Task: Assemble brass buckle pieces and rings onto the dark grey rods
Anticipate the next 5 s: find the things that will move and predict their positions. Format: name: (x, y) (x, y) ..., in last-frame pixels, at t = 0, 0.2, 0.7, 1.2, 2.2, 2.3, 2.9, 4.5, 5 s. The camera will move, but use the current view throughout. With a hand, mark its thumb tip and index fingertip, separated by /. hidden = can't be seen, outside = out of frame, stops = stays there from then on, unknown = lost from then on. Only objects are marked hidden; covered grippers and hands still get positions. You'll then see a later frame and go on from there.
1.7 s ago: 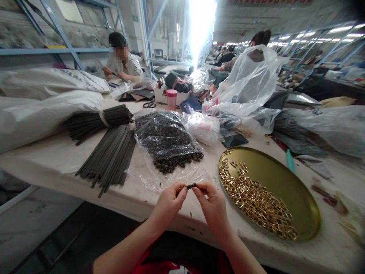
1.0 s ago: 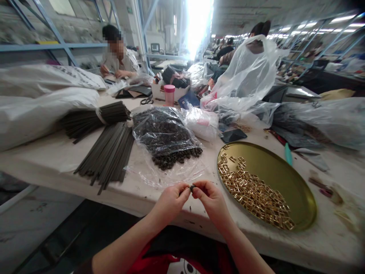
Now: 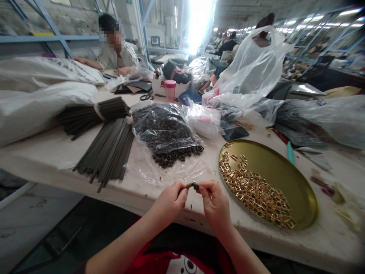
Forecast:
dark grey rod with brass buckle: (192, 186) (192, 187) (191, 192) (192, 199) (193, 203) (193, 204) (195, 213) hidden (176, 178)
left hand: (187, 190)/(188, 195) (189, 191)/(189, 199) (188, 196)/(191, 205) (193, 200)/(198, 205) (191, 207)/(196, 201) (192, 207)/(195, 202) (191, 215)/(190, 230) (118, 145)/(116, 145) (128, 148)/(130, 146)
right hand: (202, 188)/(199, 188) (200, 192)/(195, 192) (198, 196)/(192, 192) (196, 197)/(187, 187) (197, 197)/(196, 201) (197, 201)/(195, 204) (198, 210)/(195, 211) unknown

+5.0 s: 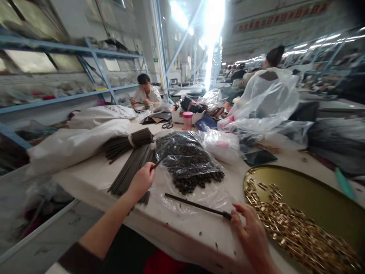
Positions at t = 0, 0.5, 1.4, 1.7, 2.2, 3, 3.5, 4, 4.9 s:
dark grey flat rod: (156, 165) (189, 235) (187, 234) (190, 244) (195, 256) (204, 239) (209, 235) stops
small dark ring: hidden hidden (216, 201) (227, 213) (225, 221) (224, 223) (229, 225) (225, 227) (223, 228)
left hand: (155, 172)/(157, 170) (202, 219)/(208, 214) (201, 203)/(209, 210) (211, 224)/(213, 227) (214, 237)/(223, 238) (219, 230)/(217, 235) (218, 231)/(217, 240) (213, 234)/(213, 244) (219, 231)/(217, 244)
right hand: (234, 212)/(234, 207) (214, 189)/(209, 193) (219, 198)/(213, 194) (228, 212)/(221, 203) (226, 219)/(224, 216) (227, 221)/(225, 218) (232, 223)/(230, 219) (230, 226)/(231, 231) (226, 228)/(224, 224)

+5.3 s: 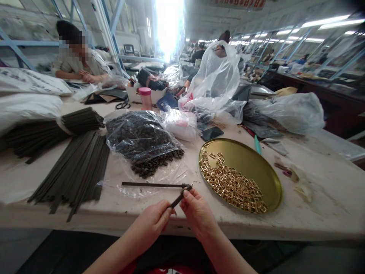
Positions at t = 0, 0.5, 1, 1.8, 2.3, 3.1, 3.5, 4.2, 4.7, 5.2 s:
dark grey flat rod: (175, 203) (174, 192) (169, 186) (169, 195) (172, 202) (174, 211) (177, 213) (174, 215) (176, 213) (172, 197)
brass buckle piece: hidden (212, 154) (201, 161) (181, 203) (173, 207) (173, 216) (175, 219) (177, 217) (175, 215) (172, 197)
left hand: (174, 208)/(172, 220) (171, 191)/(175, 195) (170, 189)/(170, 198) (170, 200)/(173, 204) (171, 208)/(175, 211) (174, 215)/(172, 223) (178, 216)/(177, 228) (176, 217)/(173, 226) (175, 217)/(180, 204) (174, 196)/(173, 207)
right hand: (183, 194)/(183, 193) (209, 156)/(209, 157) (200, 162)/(201, 164) (181, 203)/(182, 199) (175, 203)/(175, 200) (179, 211)/(176, 213) (180, 215)/(179, 217) (182, 214)/(181, 216) (179, 218)/(174, 224) (190, 184)/(188, 189)

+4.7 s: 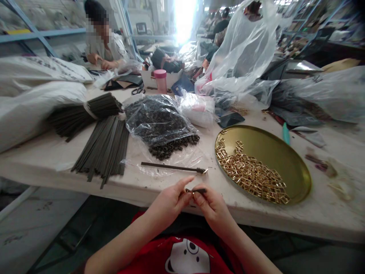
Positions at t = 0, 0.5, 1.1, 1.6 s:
dark grey flat rod: (191, 191) (187, 177) (191, 186) (190, 196)
brass buckle piece: (190, 193) (187, 177) (191, 184) (190, 194)
left hand: (191, 194)/(195, 184) (190, 176)/(188, 186) (193, 182)/(192, 188) (191, 193)/(191, 193)
right hand: (194, 195)/(190, 200) (206, 167)/(204, 171) (194, 187)/(195, 187) (196, 194)/(199, 196)

